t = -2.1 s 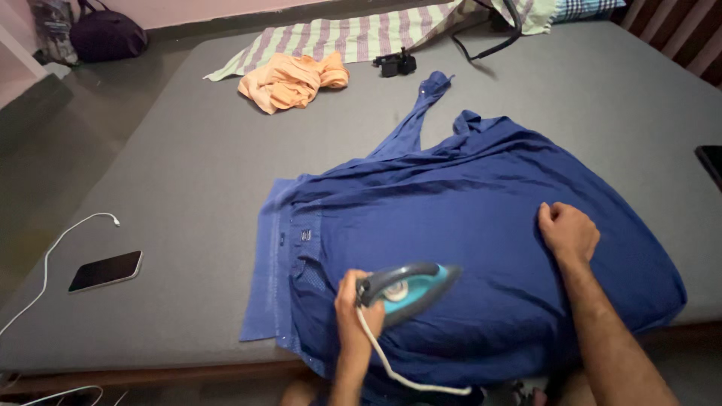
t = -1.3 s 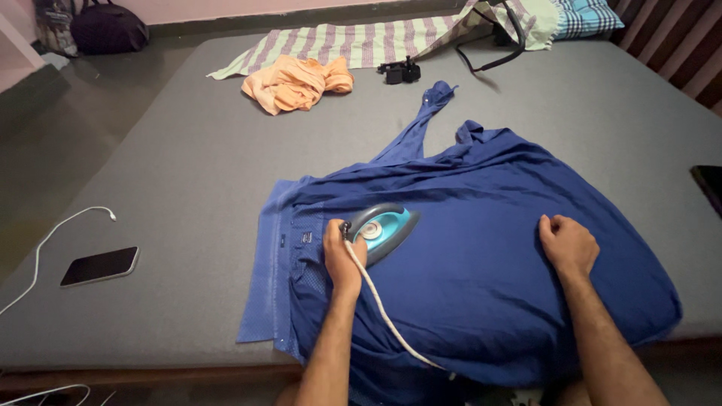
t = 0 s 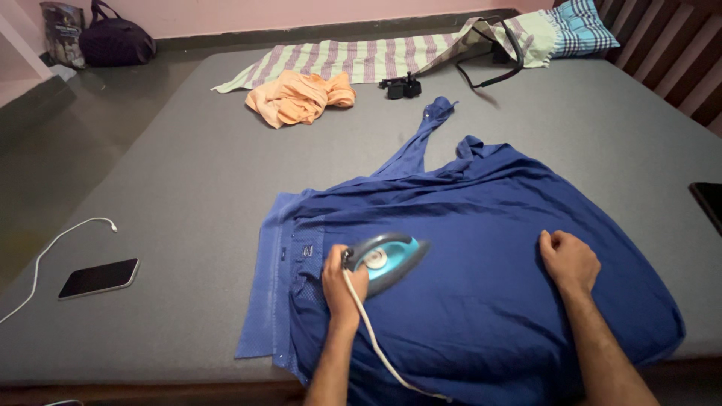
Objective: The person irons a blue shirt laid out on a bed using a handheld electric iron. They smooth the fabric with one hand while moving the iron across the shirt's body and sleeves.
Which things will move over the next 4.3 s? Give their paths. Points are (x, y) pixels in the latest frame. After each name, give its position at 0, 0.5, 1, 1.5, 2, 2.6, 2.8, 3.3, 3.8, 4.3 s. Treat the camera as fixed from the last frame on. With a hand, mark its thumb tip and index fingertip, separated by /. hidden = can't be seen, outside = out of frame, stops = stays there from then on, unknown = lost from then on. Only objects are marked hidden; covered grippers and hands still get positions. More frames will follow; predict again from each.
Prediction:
teal and grey electric iron: (384, 259) (396, 284) (399, 290) (386, 271) (377, 261) (373, 269) (381, 300) (365, 278) (353, 259) (366, 291)
left hand: (359, 260)/(349, 252) (365, 284)/(357, 274) (372, 292)/(363, 285) (409, 312)/(392, 291) (414, 272)/(378, 251) (418, 274)/(387, 264) (426, 308)/(396, 293) (411, 278)/(380, 276) (395, 254)/(366, 253) (413, 294)/(377, 288)
right hand: (545, 233)/(551, 243) (545, 234)/(551, 242) (544, 235)/(551, 245) (545, 232)/(553, 242) (534, 232)/(544, 222) (531, 234)/(544, 213) (529, 234)/(542, 212) (529, 235)/(541, 215) (535, 231)/(544, 215) (538, 231)/(545, 212)

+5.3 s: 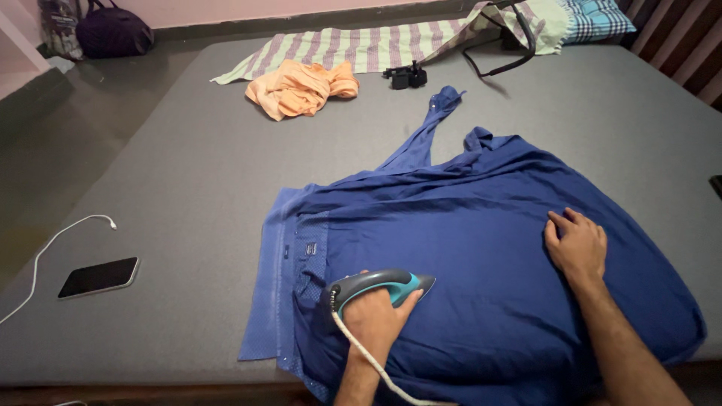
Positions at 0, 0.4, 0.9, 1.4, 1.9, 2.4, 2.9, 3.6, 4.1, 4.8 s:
teal and grey electric iron: (377, 289) (376, 291) (372, 286) (365, 269) (359, 250) (391, 346) (371, 272) (388, 315) (379, 313) (368, 284)
left hand: (420, 291)/(386, 281) (421, 291)/(389, 282) (414, 280)/(376, 274) (408, 264)/(375, 263) (402, 250)/(376, 241) (443, 347)/(394, 321) (416, 270)/(395, 261) (431, 329)/(397, 304) (425, 305)/(385, 294) (413, 287)/(393, 267)
right hand: (549, 224)/(552, 211) (558, 200)/(593, 192) (578, 191)/(588, 194) (549, 215)/(587, 200) (558, 229)/(565, 237) (549, 237)/(558, 245) stops

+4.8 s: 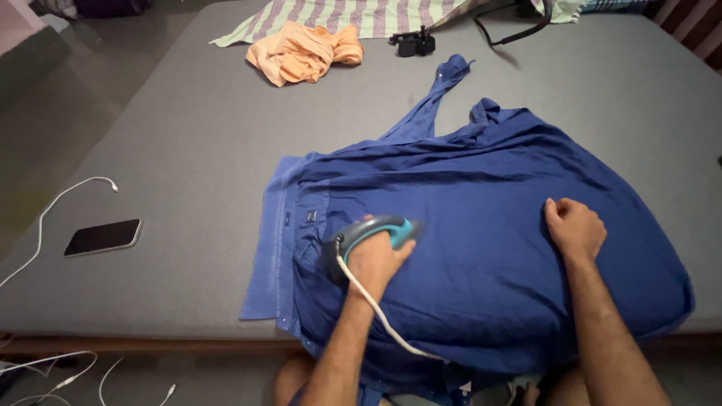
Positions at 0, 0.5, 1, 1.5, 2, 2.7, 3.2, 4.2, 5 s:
teal and grey electric iron: (371, 240) (410, 269) (402, 212) (395, 223) (409, 277) (374, 219) (386, 245) (379, 236) (371, 220)
left hand: (414, 243)/(395, 225) (449, 305)/(433, 273) (445, 225)/(425, 208) (435, 209)/(418, 202) (447, 298)/(430, 269) (417, 215)/(396, 211) (429, 249)/(412, 239) (421, 231)/(401, 225) (412, 213)/(391, 213)
right hand: (550, 202)/(557, 211) (550, 200)/(559, 209) (549, 200)/(558, 208) (552, 202)/(559, 208) (550, 199)/(558, 207) (550, 200)/(557, 208) (551, 199)/(558, 207) (551, 202)/(558, 210) (573, 282)/(589, 293)

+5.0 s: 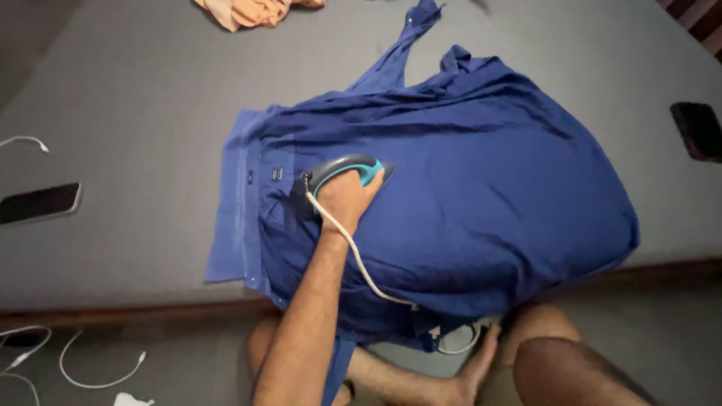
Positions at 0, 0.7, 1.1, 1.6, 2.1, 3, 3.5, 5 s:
teal and grey electric iron: (341, 179) (331, 170) (344, 191) (355, 227) (351, 217) (366, 247) (363, 230) (373, 262)
left hand: (383, 171)/(360, 171) (373, 163)/(354, 158) (387, 182)/(370, 177) (400, 226)/(374, 215) (396, 219)/(368, 209) (413, 247)/(382, 234) (409, 226)/(376, 219) (419, 261)/(384, 237)
right hand: (539, 228)/(554, 237) (547, 237)/(554, 242) (566, 192)/(560, 198) (508, 146)/(517, 153) stops

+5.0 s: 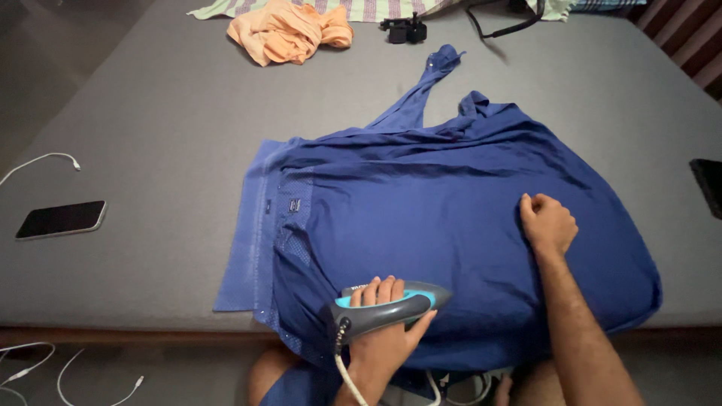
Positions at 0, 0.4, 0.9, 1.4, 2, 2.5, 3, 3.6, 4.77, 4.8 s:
teal and grey electric iron: (386, 308) (379, 260) (354, 206) (385, 265) (381, 259) (358, 210) (462, 282) (413, 242) (481, 236) (479, 236)
left hand: (433, 310)/(399, 282) (423, 262)/(390, 251) (398, 193)/(377, 196) (431, 276)/(404, 260) (429, 266)/(402, 251) (400, 194)/(378, 193) (514, 283)/(479, 266) (460, 237)/(437, 228) (529, 235)/(508, 229) (532, 236)/(510, 229)

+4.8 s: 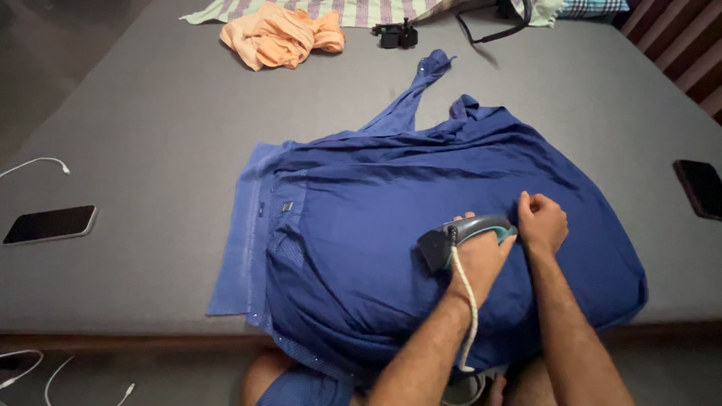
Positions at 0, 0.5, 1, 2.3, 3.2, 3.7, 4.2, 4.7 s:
teal and grey electric iron: (466, 238) (332, 217) (353, 219) (404, 327) (325, 204) (358, 267) (375, 314) (337, 225)
left hand: (516, 237)/(495, 231) (373, 201)/(355, 200) (393, 205)/(373, 204) (450, 351)/(428, 309) (369, 201)/(350, 192) (402, 268)/(371, 252) (419, 317)/(388, 289) (383, 220)/(356, 216)

